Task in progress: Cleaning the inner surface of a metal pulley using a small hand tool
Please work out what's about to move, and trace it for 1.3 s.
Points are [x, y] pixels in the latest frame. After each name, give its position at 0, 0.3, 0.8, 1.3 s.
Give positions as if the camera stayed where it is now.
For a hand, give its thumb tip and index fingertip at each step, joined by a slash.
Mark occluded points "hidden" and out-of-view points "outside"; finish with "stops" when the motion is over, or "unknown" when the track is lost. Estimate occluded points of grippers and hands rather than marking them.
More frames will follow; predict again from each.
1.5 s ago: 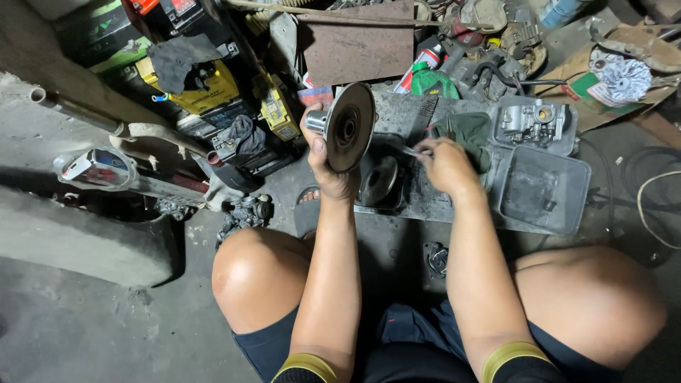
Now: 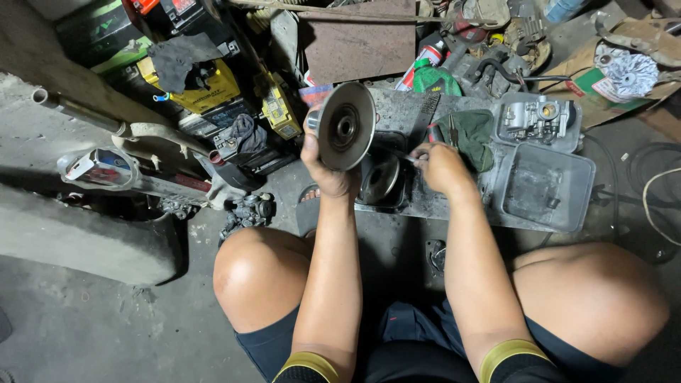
round metal pulley: [345, 127] [337, 124] [367, 131] [370, 136]
small gray cleaning brush: [413, 160] [421, 124] [391, 133] [419, 125]
left hand: [307, 137]/[317, 105] [288, 126]/[317, 100] [316, 122]/[350, 112] [325, 116]/[365, 108]
right hand: [417, 164]/[414, 161] [441, 137]/[436, 129] [415, 138]/[410, 133] [444, 129]/[441, 124]

